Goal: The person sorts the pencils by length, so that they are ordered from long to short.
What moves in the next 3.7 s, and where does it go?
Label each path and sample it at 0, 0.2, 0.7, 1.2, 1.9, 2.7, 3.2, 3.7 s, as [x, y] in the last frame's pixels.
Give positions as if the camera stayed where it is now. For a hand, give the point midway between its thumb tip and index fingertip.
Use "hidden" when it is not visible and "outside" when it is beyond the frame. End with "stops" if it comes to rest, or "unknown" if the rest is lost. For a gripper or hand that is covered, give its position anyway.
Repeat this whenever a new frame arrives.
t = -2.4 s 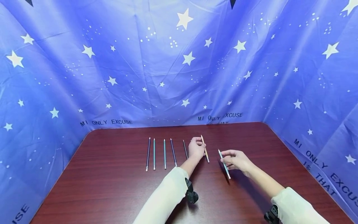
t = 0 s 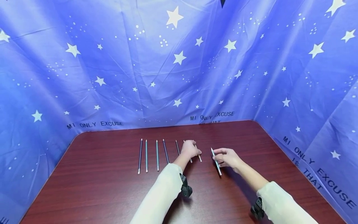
light blue pencil: [216, 161] [215, 159] [212, 153] [209, 151] [206, 149] stops
right hand: [216, 156] [215, 154] [212, 147] [210, 146] [207, 144] stops

